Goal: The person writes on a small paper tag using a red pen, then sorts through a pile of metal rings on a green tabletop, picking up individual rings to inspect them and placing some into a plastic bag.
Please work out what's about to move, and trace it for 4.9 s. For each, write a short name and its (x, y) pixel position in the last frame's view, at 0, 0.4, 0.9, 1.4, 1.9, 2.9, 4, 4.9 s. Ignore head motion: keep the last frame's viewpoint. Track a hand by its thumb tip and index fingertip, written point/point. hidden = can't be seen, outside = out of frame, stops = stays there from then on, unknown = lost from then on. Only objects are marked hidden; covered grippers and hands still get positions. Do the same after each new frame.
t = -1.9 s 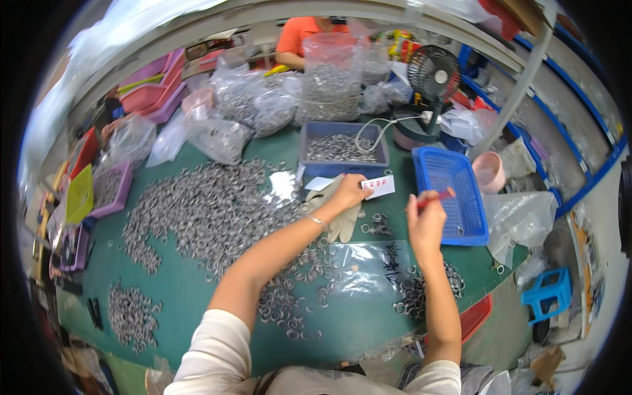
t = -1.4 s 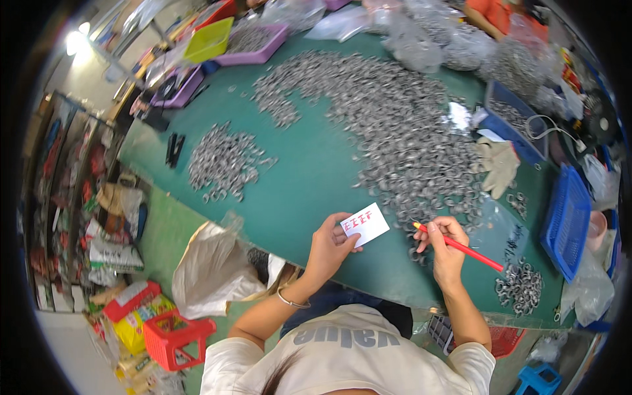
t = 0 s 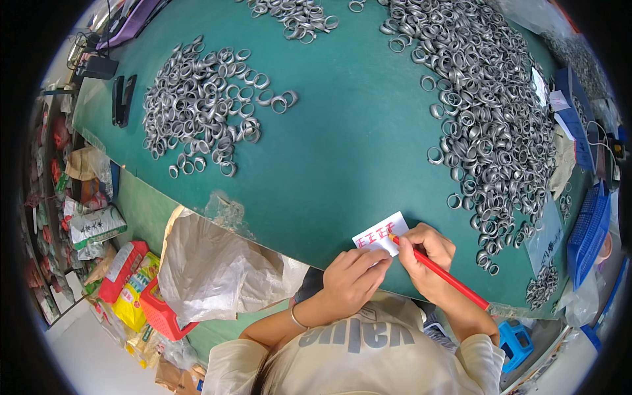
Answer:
white paper tag with red marks: (381, 236) (382, 236) (381, 236) (385, 234) (386, 228) (480, 239) (575, 179) (575, 179)
red pen: (438, 271) (437, 273) (441, 273) (468, 257) (490, 284) (510, 315) (564, 182) (576, 191)
left hand: (379, 269)/(386, 259) (378, 268)/(387, 259) (378, 267)/(387, 259) (379, 261)/(381, 249) (373, 240)/(369, 219) (476, 256)/(479, 248) (379, 237)/(390, 232) outside
right hand: (398, 238)/(406, 244) (399, 237)/(407, 243) (404, 234)/(410, 240) (437, 221)/(433, 232) (471, 242)/(457, 250) (505, 257)/(494, 254) (573, 182)/(574, 182) (541, 207)/(544, 196)

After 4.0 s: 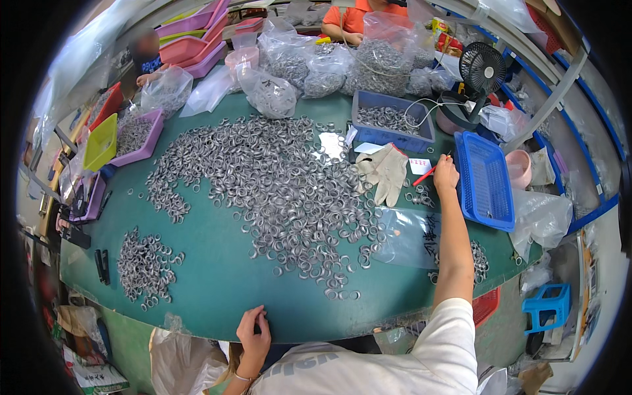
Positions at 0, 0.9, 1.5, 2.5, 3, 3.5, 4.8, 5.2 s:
handful of metal rings: hidden hidden hidden (172, 272) (194, 292) stops
right hand: (440, 165)/(442, 163) (387, 220)/(387, 210) (254, 299)/(238, 283) (180, 281)/(170, 262) (209, 292)/(197, 277) (233, 285)/(227, 276) (222, 282)/(222, 285) (223, 288)/(220, 285)

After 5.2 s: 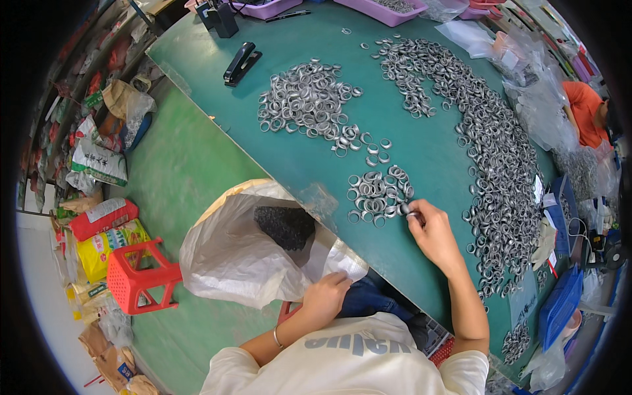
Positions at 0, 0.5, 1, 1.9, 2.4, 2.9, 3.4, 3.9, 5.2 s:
silver metal ring: hidden hidden hidden hidden hidden (400, 212) (401, 212) (341, 249) hidden
left hand: (345, 290)/(349, 283) (343, 292)/(351, 283) (344, 291)/(353, 284) (347, 288)/(351, 283) (348, 287)/(352, 283) (345, 290)/(351, 284) (347, 289)/(352, 283) (345, 291)/(352, 284) (395, 280)/(406, 258)
right hand: (410, 216)/(408, 209) (371, 146)/(377, 135) (411, 164)/(411, 160) (419, 227)/(425, 217) (420, 225)/(420, 217) (405, 211)/(411, 205) (404, 214)/(406, 210) (351, 249)/(349, 242) (402, 285)/(408, 275)

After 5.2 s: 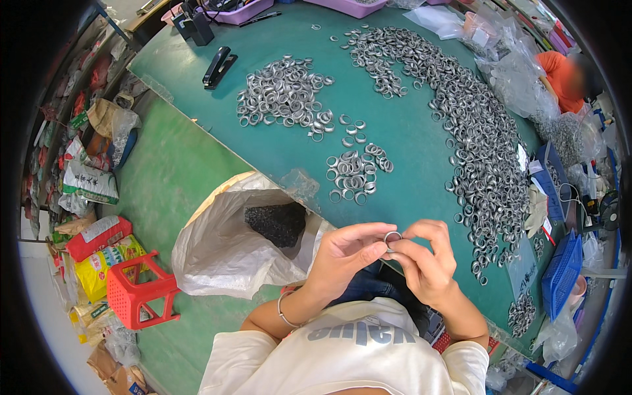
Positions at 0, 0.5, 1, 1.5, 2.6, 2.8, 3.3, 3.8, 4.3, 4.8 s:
silver metal ring: (393, 241) (395, 244) (399, 242) (407, 246) (442, 210) (535, 186) hidden hidden hidden hidden
small stack of silver metal rings: hidden hidden hidden hidden hidden hidden hidden (388, 165) (401, 192) (380, 207)
left hand: (381, 249)/(389, 227) (382, 250)/(393, 229) (384, 246)/(397, 226) (392, 250)/(401, 238) (388, 233)/(394, 225) (377, 233)/(382, 225) (375, 229)/(381, 222) (342, 257)/(347, 249) (349, 276)/(348, 259) (349, 277)/(349, 259)
right hand: (389, 255)/(392, 241) (390, 258)/(395, 245) (395, 257)/(398, 243) (402, 258)/(411, 241) (452, 215)/(452, 201) (537, 183)/(538, 178) (554, 178)/(557, 174) (384, 175)/(390, 156) (410, 188)/(395, 184) (381, 213)/(379, 199)

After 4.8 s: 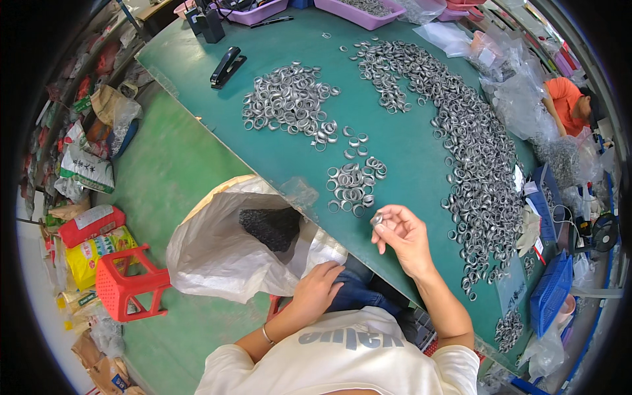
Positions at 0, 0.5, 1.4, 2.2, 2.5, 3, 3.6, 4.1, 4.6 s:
small stack of silver metal rings: (377, 220) (405, 217) hidden hidden hidden hidden hidden hidden hidden
silver metal ring: hidden (379, 213) (369, 200) (318, 240) hidden hidden hidden hidden hidden
silver metal ring: hidden hidden hidden hidden hidden hidden (361, 189) (360, 188) (312, 238)
left hand: (341, 286)/(343, 268) (341, 285)/(343, 269) (329, 281)/(339, 269) stops
right hand: (377, 226)/(376, 212) (391, 222)/(399, 203) (368, 205)/(372, 194) (326, 246)/(323, 235) (362, 205)/(365, 193) (363, 203)/(362, 195) (371, 204)/(367, 196) (363, 189)/(367, 181) (316, 241)/(318, 233)

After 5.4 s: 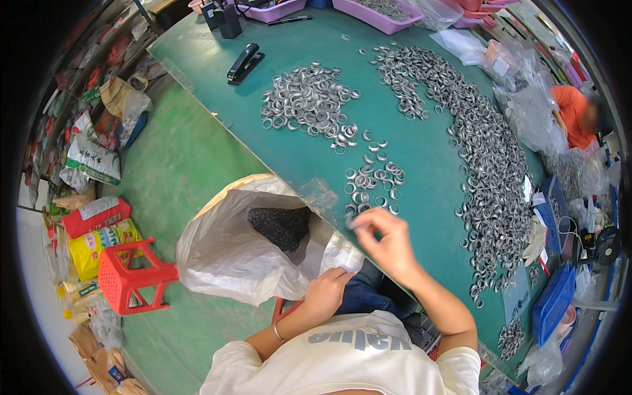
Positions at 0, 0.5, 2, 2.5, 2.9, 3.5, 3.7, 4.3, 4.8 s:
silver metal ring: hidden hidden (397, 197) (397, 197) (397, 197) (397, 196) (397, 196) (393, 212) hidden
right hand: (360, 228)/(356, 224) (357, 217)/(355, 205) (409, 175)/(405, 167) (388, 197)/(391, 181) (407, 187)/(413, 178) (375, 218)/(377, 207) (396, 204)/(403, 200) (387, 224)/(395, 216) (390, 212)/(387, 203)

